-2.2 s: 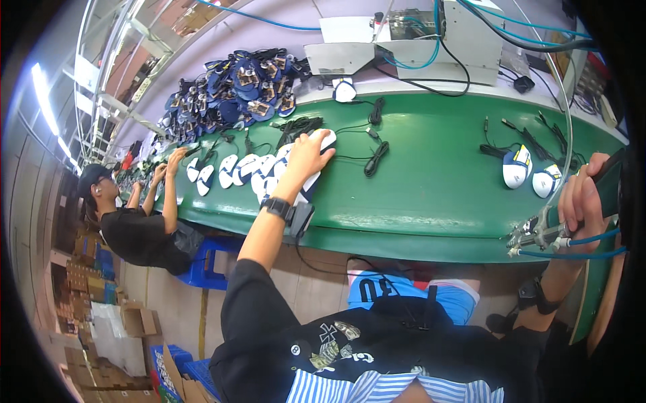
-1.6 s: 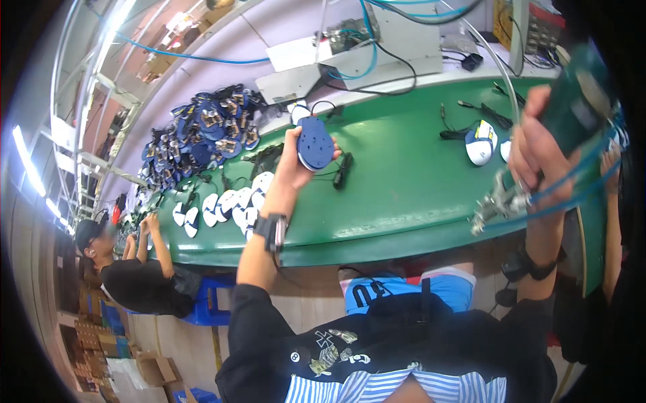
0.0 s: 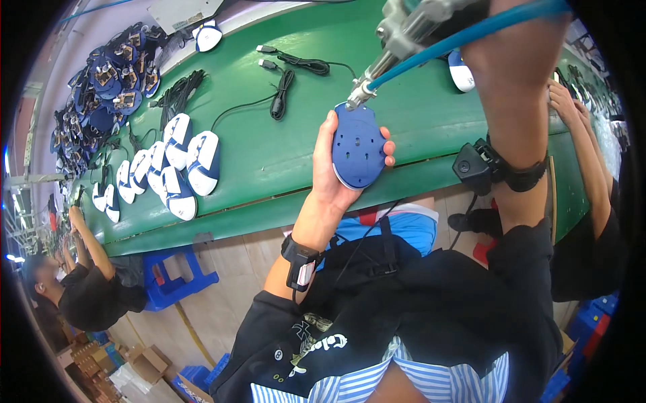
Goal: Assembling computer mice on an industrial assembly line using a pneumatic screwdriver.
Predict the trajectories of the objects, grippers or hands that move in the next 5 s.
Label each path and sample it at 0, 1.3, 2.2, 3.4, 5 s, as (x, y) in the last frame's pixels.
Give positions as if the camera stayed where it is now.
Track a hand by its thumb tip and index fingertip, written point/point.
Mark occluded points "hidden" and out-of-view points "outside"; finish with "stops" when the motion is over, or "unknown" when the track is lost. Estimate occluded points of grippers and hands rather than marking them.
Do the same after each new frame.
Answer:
pneumatic screwdriver with blue hoses: (419, 22) (378, 121) (471, 296) (492, 224) (606, 267)
white and blue wired mouse: (357, 145) (346, 162) (346, 221) (355, 232) (502, 207)
white and blue wired mouse: (203, 162) (203, 162) (203, 162) (203, 162) (222, 164)
left hand: (328, 113)/(361, 100) (317, 121)/(357, 109) (316, 144)/(356, 132) (329, 151)/(363, 137) (227, 196)/(204, 163)

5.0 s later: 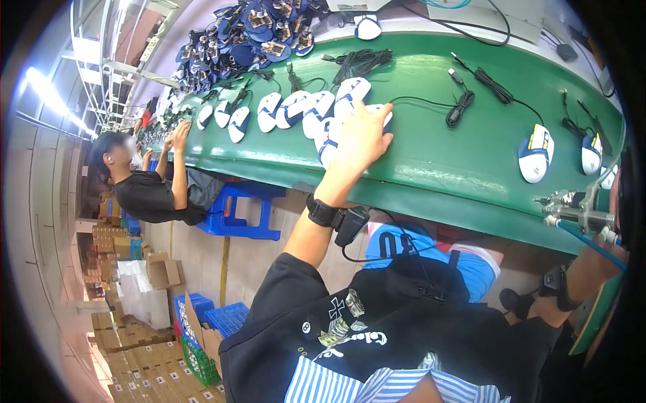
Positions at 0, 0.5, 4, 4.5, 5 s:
pneumatic screwdriver with blue hoses: (596, 210) (563, 113) hidden hidden hidden
white and blue wired mouse: (374, 123) (460, 153) (449, 160) (453, 162) (453, 164)
left hand: (387, 135)/(384, 107) (469, 125)/(477, 122) (436, 137)/(457, 142) (436, 135)/(457, 139) (444, 140)/(466, 143)

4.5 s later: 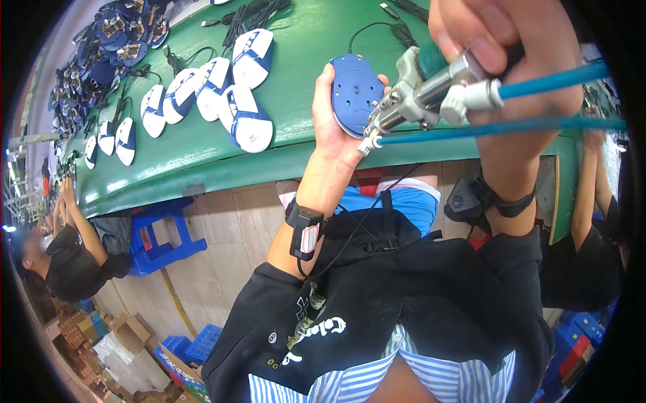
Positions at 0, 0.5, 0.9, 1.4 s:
pneumatic screwdriver with blue hoses: hidden hidden (483, 57) (531, 56)
white and blue wired mouse: (356, 96) (364, 98) (369, 96) (371, 90)
left hand: (321, 64)/(355, 59) (335, 65)/(371, 61) (336, 63)/(371, 62) (343, 49)/(376, 52)

